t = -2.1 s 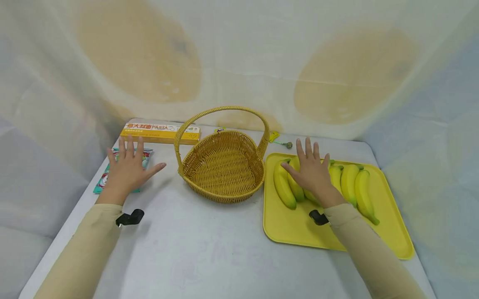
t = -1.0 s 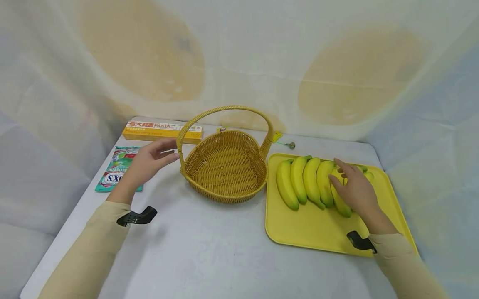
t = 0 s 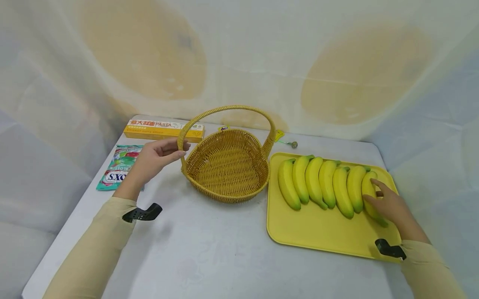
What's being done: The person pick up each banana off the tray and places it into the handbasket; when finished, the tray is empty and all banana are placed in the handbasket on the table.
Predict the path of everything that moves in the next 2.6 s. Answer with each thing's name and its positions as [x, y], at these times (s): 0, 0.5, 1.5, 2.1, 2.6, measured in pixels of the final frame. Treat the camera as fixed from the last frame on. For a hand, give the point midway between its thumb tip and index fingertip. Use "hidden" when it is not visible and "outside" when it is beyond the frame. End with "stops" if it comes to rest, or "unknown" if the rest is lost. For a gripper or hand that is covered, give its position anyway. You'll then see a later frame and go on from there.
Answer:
yellow banana: [370, 197] [368, 194] [308, 182] [274, 180] [241, 168]
right hand: [370, 186] [371, 183] [315, 179] [276, 177] [240, 162]

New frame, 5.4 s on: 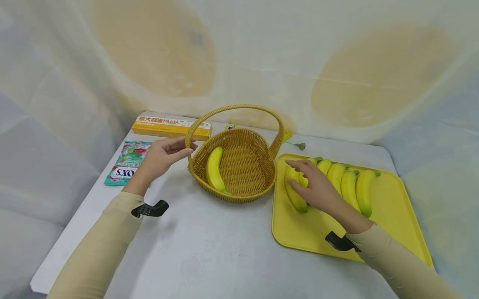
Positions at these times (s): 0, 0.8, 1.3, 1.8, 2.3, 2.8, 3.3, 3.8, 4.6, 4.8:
yellow banana: [364, 192] [364, 192] [365, 192] [360, 189] [338, 186] [315, 189] [293, 188] [270, 176] [243, 164] [237, 166]
right hand: [288, 171] [364, 179] [366, 181] [360, 177] [339, 181] [318, 188] [294, 187] [268, 169] [239, 156] [233, 159]

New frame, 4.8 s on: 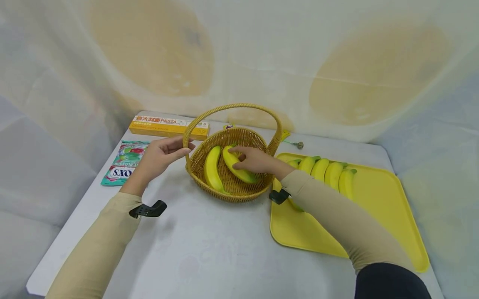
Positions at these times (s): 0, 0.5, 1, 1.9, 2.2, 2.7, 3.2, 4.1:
yellow banana: [236, 165] [225, 172] stops
yellow banana: [347, 185] [347, 185] [347, 185] [347, 185] [347, 185] [346, 193] [344, 194] [315, 192]
right hand: [231, 158] [225, 164] [225, 163] [275, 168] [309, 173] [346, 183] [346, 184] [319, 187]

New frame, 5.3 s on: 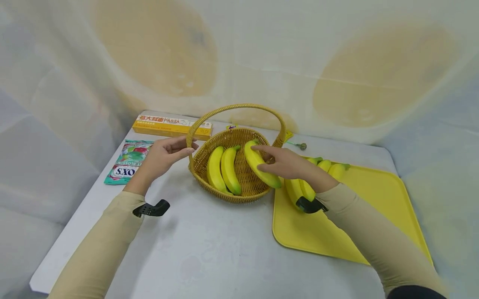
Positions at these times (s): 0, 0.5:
right hand: [255, 158] [243, 158]

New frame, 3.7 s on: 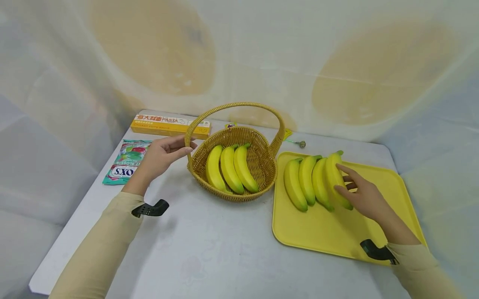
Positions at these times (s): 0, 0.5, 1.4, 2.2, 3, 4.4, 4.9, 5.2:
yellow banana: [335, 179] [309, 183] [248, 166] [210, 165] stops
yellow banana: [320, 184] [320, 184] [320, 184] [320, 184] [320, 184] [321, 182] [325, 177] [307, 180]
right hand: [336, 175] [312, 185] [247, 162] [210, 161] [224, 161] [319, 176] [322, 173] [307, 179]

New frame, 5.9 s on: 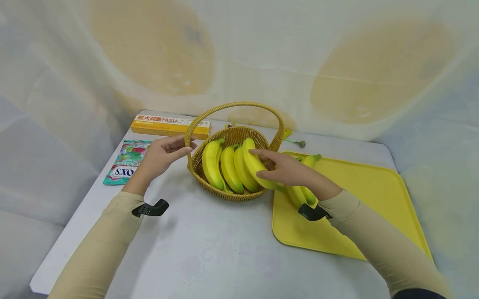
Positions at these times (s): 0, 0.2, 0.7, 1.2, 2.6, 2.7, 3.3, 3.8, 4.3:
yellow banana: [254, 164] [244, 164] [226, 166] stops
yellow banana: [308, 164] [308, 164] [308, 164] [308, 164] [309, 180] [312, 180] [319, 184] [305, 185] [275, 177]
right hand: [254, 163] [242, 159] [227, 161] [226, 161] [309, 175] [312, 177] [319, 181] [305, 184] [274, 174]

